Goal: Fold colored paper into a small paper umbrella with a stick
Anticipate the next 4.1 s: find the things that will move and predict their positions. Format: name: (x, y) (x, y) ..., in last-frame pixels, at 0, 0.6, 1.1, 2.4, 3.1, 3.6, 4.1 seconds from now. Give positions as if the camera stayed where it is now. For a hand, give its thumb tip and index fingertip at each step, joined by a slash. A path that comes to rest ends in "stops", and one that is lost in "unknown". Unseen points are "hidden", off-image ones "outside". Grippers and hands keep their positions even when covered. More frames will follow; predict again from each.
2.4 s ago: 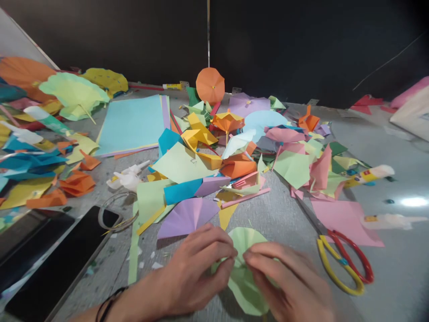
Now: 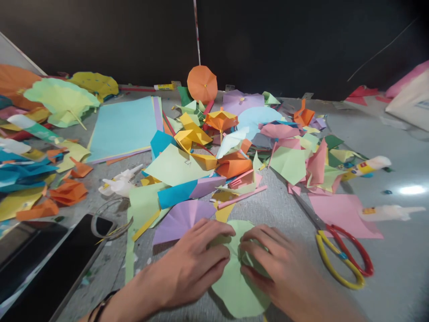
light green pleated paper circle: (239, 268) (239, 269) (236, 269) (242, 264) (244, 267) (212, 256) (212, 256)
left hand: (225, 255)/(228, 264) (221, 252)/(230, 260) (224, 249)/(231, 258) (236, 265)/(231, 258) (223, 255)/(233, 260) (170, 250)/(185, 248) (114, 231)/(111, 239)
right hand: (248, 263)/(238, 255) (247, 260)/(238, 259) (243, 262)/(236, 264) (246, 268)/(241, 277) (321, 227)/(312, 216) (336, 230)/(323, 212) (270, 299)/(244, 283)

